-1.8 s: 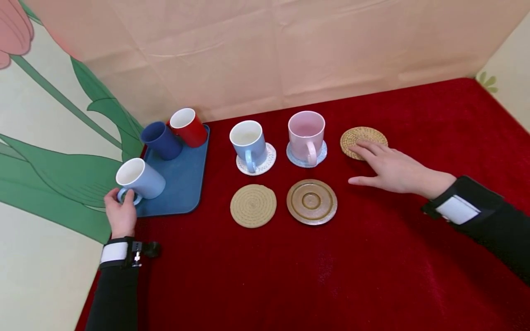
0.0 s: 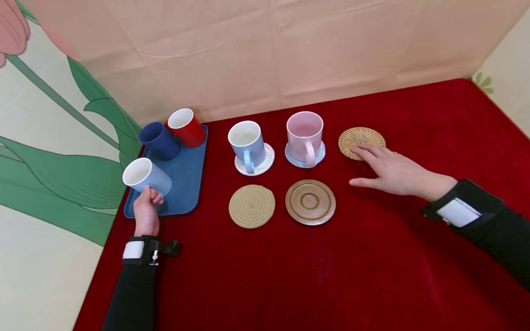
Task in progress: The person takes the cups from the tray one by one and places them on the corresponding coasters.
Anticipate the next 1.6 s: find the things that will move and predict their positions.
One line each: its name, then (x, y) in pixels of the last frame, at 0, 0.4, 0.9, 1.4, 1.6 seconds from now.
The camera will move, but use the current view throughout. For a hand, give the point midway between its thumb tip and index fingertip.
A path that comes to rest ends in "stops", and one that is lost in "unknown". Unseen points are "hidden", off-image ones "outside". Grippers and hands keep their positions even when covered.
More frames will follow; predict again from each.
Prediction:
large light blue mug: (148, 178) (147, 179) (151, 169) (170, 148) (178, 136)
left hand: (164, 191) (164, 191) (169, 185) (188, 171) (194, 164)
right hand: (364, 166) (365, 166) (371, 157) (378, 143) (378, 143)

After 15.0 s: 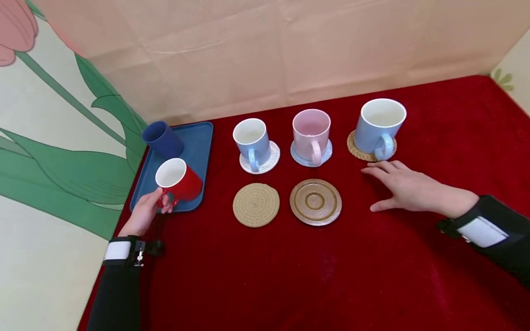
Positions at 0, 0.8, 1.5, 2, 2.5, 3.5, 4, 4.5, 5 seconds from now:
red mug with white inside: (179, 180) (172, 174) (206, 177) (231, 186) (244, 192) stops
left hand: (178, 196) (173, 191) (216, 202) (243, 212) (259, 219) (270, 220) stops
right hand: (379, 191) (322, 192) (286, 200) stops

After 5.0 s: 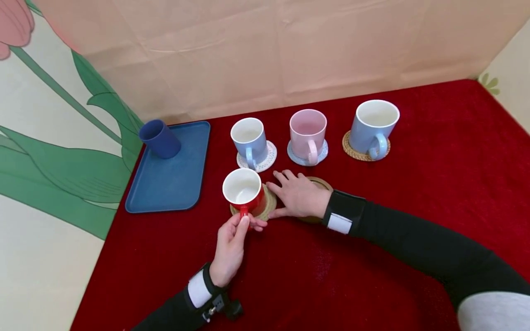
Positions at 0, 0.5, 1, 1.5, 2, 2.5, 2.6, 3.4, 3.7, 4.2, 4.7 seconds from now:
dark blue mug: (161, 139) (161, 139) (161, 139) (161, 139) (161, 139) (160, 141) (161, 140) (160, 140) (160, 141) (165, 142) (170, 151)
left hand: (267, 218) (266, 219) (258, 216) (194, 161) (149, 143) (154, 141) (156, 138) (163, 134) (162, 135) (169, 136) (177, 145)
right hand: (282, 199) (282, 200) (284, 198) (306, 189) (342, 194) (348, 201) stops

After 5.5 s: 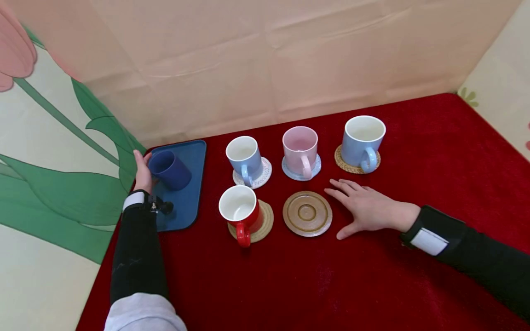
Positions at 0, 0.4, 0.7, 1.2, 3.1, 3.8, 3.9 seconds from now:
dark blue mug: (170, 170) (171, 170) (171, 170) (169, 177) (174, 184) (191, 153) (201, 152)
left hand: (157, 153) (161, 148) (166, 150) (159, 158) (174, 198) (199, 179) (211, 180)

